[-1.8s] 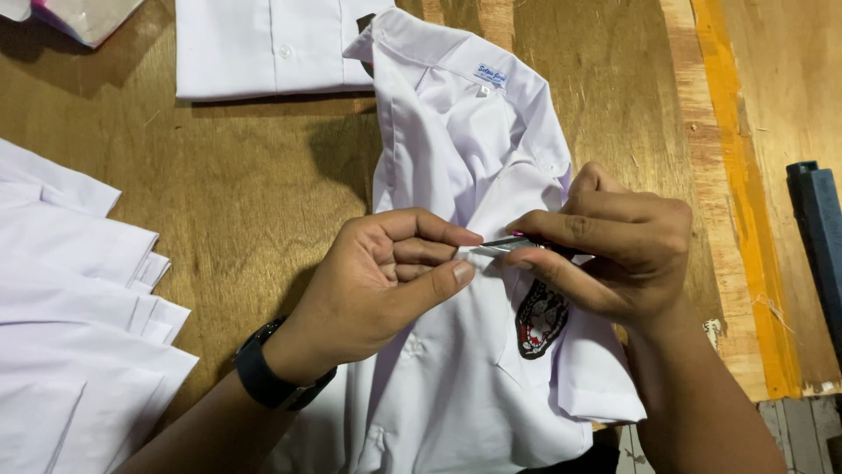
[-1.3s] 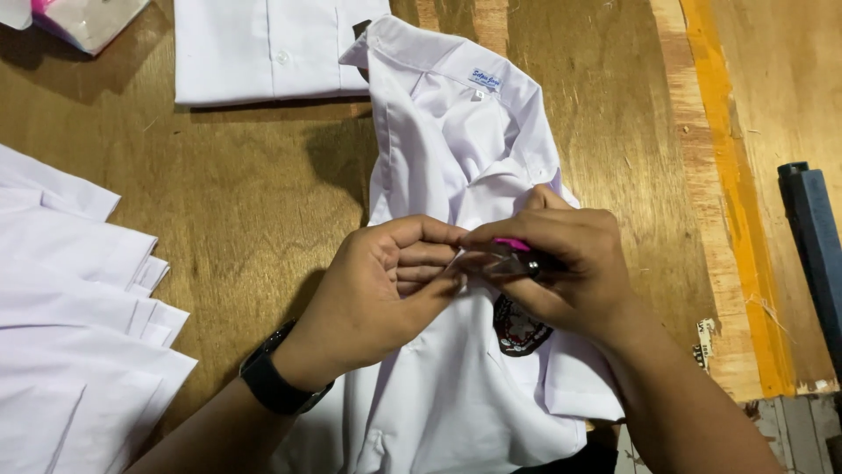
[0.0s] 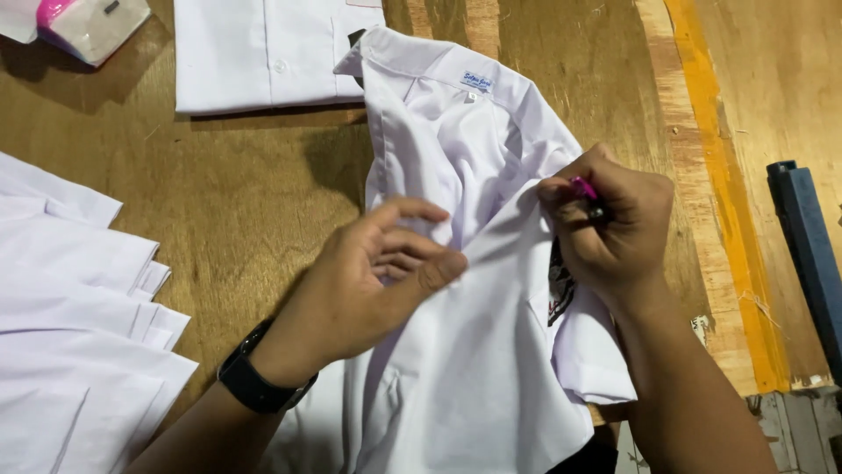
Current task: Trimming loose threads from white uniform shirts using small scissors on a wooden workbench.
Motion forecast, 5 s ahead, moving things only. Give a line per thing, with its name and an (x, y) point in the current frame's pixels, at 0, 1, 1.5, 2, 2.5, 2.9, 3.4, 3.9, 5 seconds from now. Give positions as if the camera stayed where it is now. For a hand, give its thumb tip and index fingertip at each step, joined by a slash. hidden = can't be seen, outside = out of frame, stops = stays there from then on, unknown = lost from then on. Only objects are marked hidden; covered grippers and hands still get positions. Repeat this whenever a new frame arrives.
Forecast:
black and pink thread snips: (589, 199) (538, 258) (540, 256) (545, 250) (547, 235) (521, 260) (510, 255) stops
left hand: (462, 267)/(449, 228) (466, 289)/(471, 290) (459, 279)/(471, 266) (469, 276)/(468, 227) (460, 274)/(460, 258) (453, 267)/(451, 258) stops
right hand: (557, 177)/(560, 209) (497, 258)/(496, 267) (502, 252)/(502, 261) (505, 248)/(504, 251) (564, 259)/(510, 212) (508, 270)/(501, 234) (494, 257)/(496, 226) stops

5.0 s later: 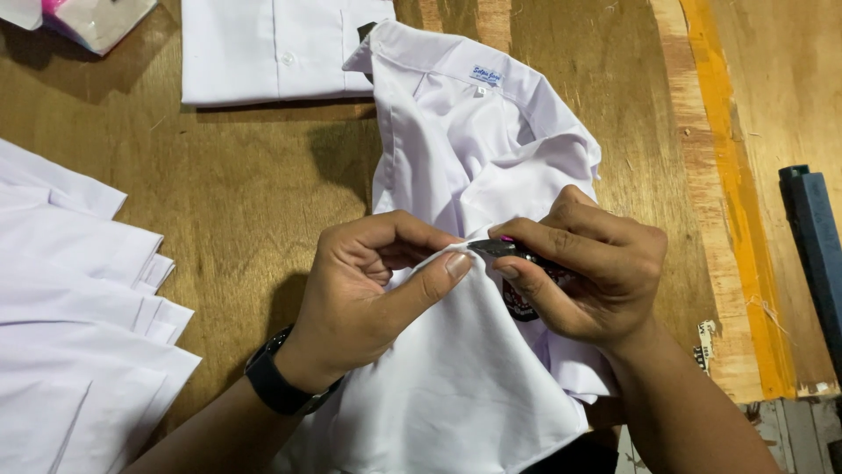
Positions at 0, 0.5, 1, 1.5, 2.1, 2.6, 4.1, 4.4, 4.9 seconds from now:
black and pink thread snips: (518, 252) (518, 250) (557, 217) (553, 247) (668, 163) (661, 163) (560, 250) (537, 291) (535, 257)
left hand: (465, 261)/(461, 256) (465, 262)/(461, 257) (466, 264)/(466, 251) (465, 269)/(475, 254) (461, 267)/(480, 208) (472, 284)/(467, 217) (459, 276)/(474, 267) (473, 279)/(475, 268) (477, 273)/(466, 230)
right hand: (501, 254)/(502, 223) (498, 251)/(501, 223) (548, 226)/(535, 193) (493, 250)/(490, 242) (604, 155)/(607, 105) (590, 149)/(630, 188) (524, 228)/(511, 231) (502, 296)/(480, 250) (503, 253)/(496, 255)

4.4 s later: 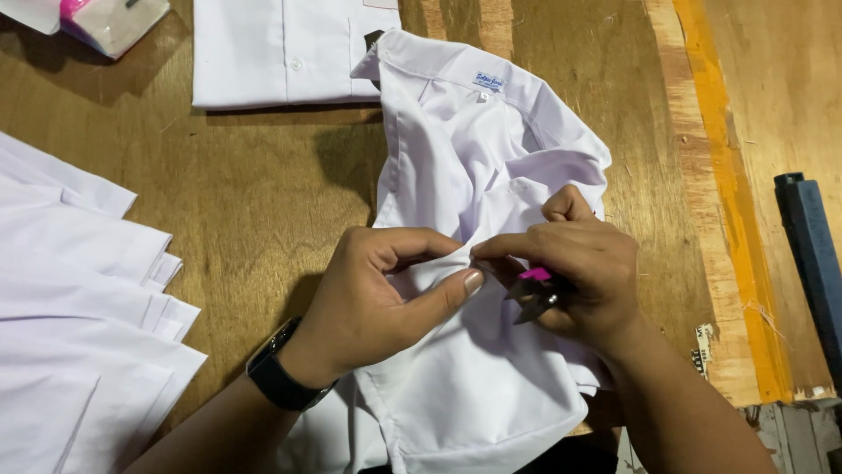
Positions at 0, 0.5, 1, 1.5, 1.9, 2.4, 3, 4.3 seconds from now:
black and pink thread snips: (539, 290) (537, 258) (575, 229) (533, 267) (548, 244) (583, 272) (544, 294) (560, 243)
left hand: (477, 278)/(479, 268) (481, 272)/(471, 230) (476, 270)/(467, 244) (489, 278)/(466, 240) (475, 297)/(481, 249) (476, 268)/(480, 262) (483, 278)/(487, 264) (476, 267)/(475, 261)
right hand: (506, 294)/(484, 251) (506, 254)/(499, 255) (523, 220)/(518, 227) (495, 269)/(494, 266) (516, 240)/(508, 251) (496, 265)/(503, 249) (500, 258)/(506, 260) (536, 255)/(528, 240)

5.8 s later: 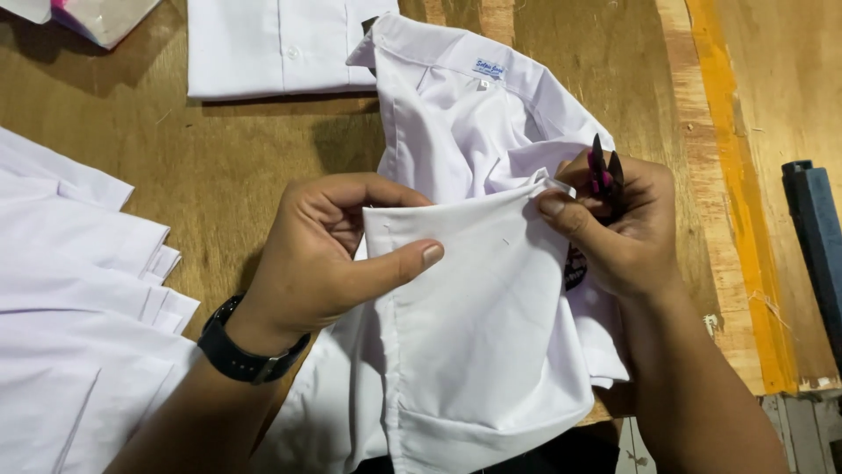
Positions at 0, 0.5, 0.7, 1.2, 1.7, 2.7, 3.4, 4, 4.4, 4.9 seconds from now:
black and pink thread snips: (606, 180) (619, 167) (622, 163) (649, 141) (656, 136) (564, 274) (556, 266) (533, 268) (539, 256) (535, 234)
left hand: (438, 252)/(430, 219) (382, 171)/(334, 235) (375, 165)/(331, 232) (430, 239)/(430, 213) (397, 237)/(411, 162) (464, 257)/(465, 244) (467, 261)/(470, 251) (486, 282)/(490, 203) (482, 272)/(485, 243) (466, 257)/(465, 236)
right hand: (544, 200)/(556, 190) (553, 187)/(574, 186) (558, 184)/(575, 177) (585, 165)/(593, 152) (591, 154)/(602, 154) (498, 250)/(503, 228) (488, 260)/(488, 238) (506, 259)/(500, 254) (505, 250)/(506, 253) (511, 251)/(513, 202)

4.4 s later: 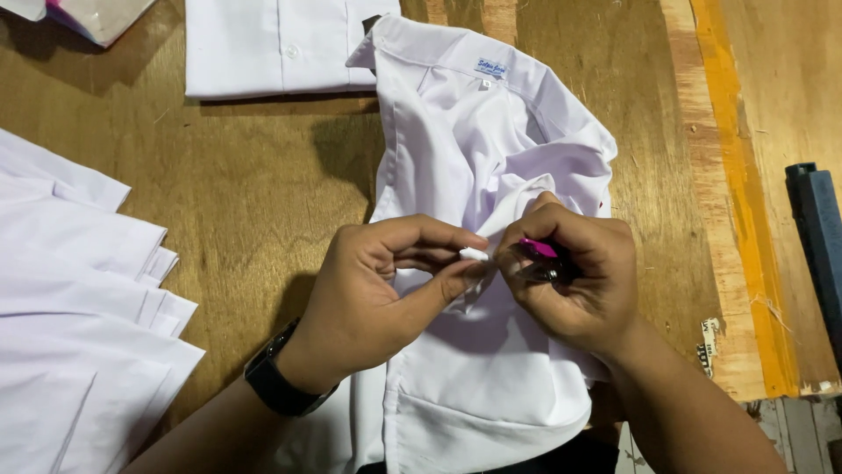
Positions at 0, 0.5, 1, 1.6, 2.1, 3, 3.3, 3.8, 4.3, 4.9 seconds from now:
black and pink thread snips: (542, 259) (538, 237) (524, 247) (522, 247) (532, 241) (525, 246) (522, 248) (522, 249) (556, 224) (552, 249)
left hand: (484, 276)/(487, 246) (468, 260)/(467, 239) (466, 257)/(472, 235) (467, 257)/(472, 239) (466, 257)/(474, 238) (466, 257)/(473, 235) (465, 256)/(473, 236) (467, 257)/(473, 236) (464, 253)/(473, 229) (465, 254)/(469, 202)
right hand: (507, 253)/(508, 256) (514, 255)/(516, 205) (502, 259)/(503, 222) (498, 257)/(500, 223) (510, 248)/(505, 222) (502, 257)/(510, 220) (498, 260)/(507, 219) (497, 260)/(504, 219) (534, 231)/(531, 202) (481, 252)/(494, 234)

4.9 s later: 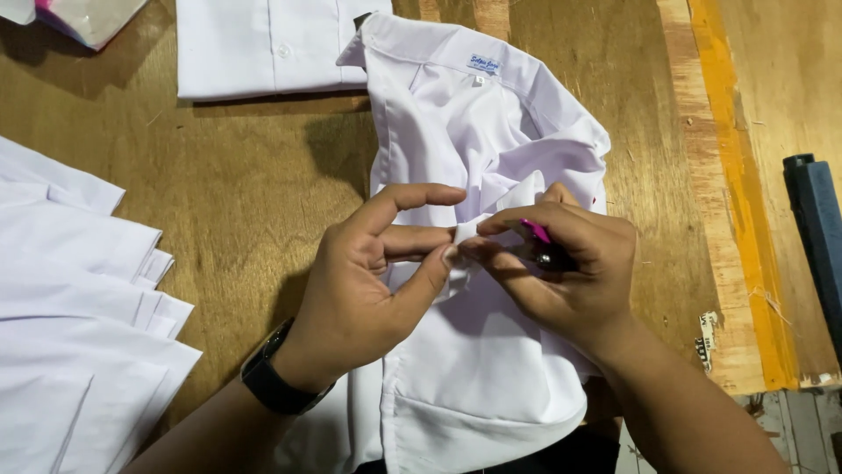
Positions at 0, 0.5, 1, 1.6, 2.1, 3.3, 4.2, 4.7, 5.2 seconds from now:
black and pink thread snips: (546, 246) (629, 164) (543, 247) (556, 277) (548, 240) (523, 253) (521, 257) stops
left hand: (458, 252)/(461, 200) (458, 254)/(452, 205) (484, 278)/(462, 223) (473, 267)/(476, 253) (483, 272)/(479, 257) (465, 255)/(475, 249) (470, 265)/(472, 254) stops
right hand: (475, 250)/(487, 232) (602, 146)/(583, 191) (489, 234)/(490, 238) (483, 261)/(489, 256) (509, 243)/(505, 244) (514, 267)/(515, 225) (507, 265)/(514, 229) (503, 269)/(512, 232) (499, 275)/(516, 230)

